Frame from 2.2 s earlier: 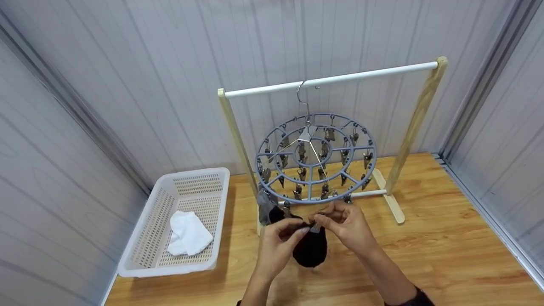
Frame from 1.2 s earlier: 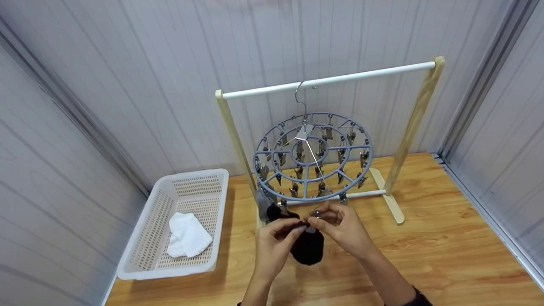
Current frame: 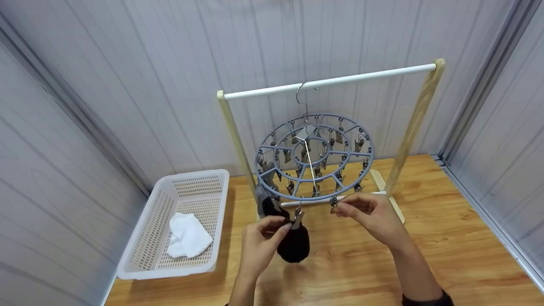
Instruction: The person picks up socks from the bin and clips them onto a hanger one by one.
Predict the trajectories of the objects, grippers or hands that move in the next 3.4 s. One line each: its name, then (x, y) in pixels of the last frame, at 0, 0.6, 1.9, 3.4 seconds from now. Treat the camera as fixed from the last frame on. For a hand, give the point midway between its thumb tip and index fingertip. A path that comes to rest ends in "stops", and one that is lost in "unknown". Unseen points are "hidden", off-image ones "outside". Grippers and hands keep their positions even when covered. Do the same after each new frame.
black sock: (293, 242) (290, 241) (295, 235) (309, 228)
left hand: (286, 222) (280, 221) (281, 223) (242, 214)
right hand: (336, 204) (335, 203) (322, 209) (324, 206)

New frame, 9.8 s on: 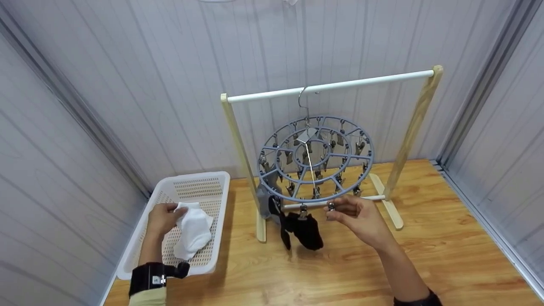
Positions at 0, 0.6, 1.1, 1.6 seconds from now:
white sock: (195, 226) (196, 218) (200, 215) (227, 226)
left hand: (180, 206) (180, 200) (189, 200) (208, 206)

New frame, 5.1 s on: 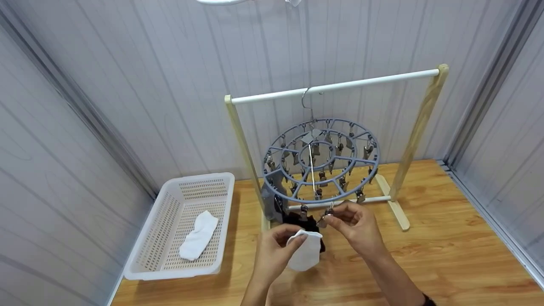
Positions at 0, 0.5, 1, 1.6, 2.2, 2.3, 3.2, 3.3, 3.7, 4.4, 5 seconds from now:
white sock: (304, 251) (307, 252) (307, 252) (305, 252) (303, 252) (302, 252) (301, 253) (300, 253) (296, 250) (285, 247) (282, 246)
left hand: (303, 232) (306, 232) (305, 231) (303, 230) (302, 230) (301, 230) (299, 230) (299, 230) (293, 229) (280, 226) (277, 224)
right hand: (325, 215) (325, 217) (322, 220) (319, 221) (315, 225) (315, 226) (312, 220) (312, 219) (320, 214) (333, 209) (336, 206)

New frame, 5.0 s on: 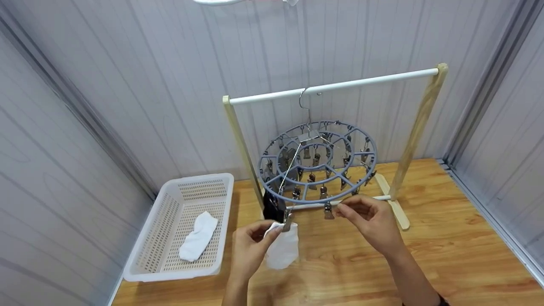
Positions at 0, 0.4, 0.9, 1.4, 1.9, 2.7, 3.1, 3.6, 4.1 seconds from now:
white sock: (282, 247) (282, 245) (282, 246) (285, 244) (293, 236) (305, 230) stops
left hand: (277, 225) (276, 225) (276, 225) (276, 224) (277, 225) (277, 226) (274, 224) (256, 222) (234, 212)
right hand: (336, 206) (330, 205) (322, 210) stops

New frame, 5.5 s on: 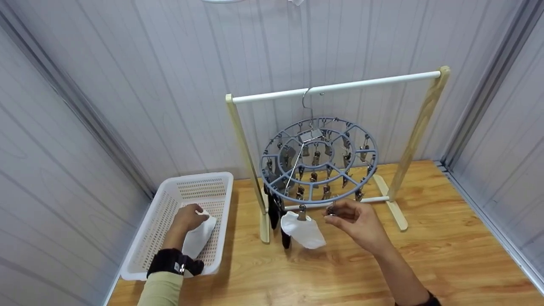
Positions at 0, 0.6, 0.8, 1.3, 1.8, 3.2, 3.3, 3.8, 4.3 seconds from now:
white sock: (200, 235) (203, 233) (203, 232) (206, 232) (205, 233) (197, 228) (198, 226) (202, 219) (205, 211)
left hand: (202, 213) (202, 216) (202, 217) (202, 219) (201, 218) (194, 206) (194, 205) (195, 196) (198, 187)

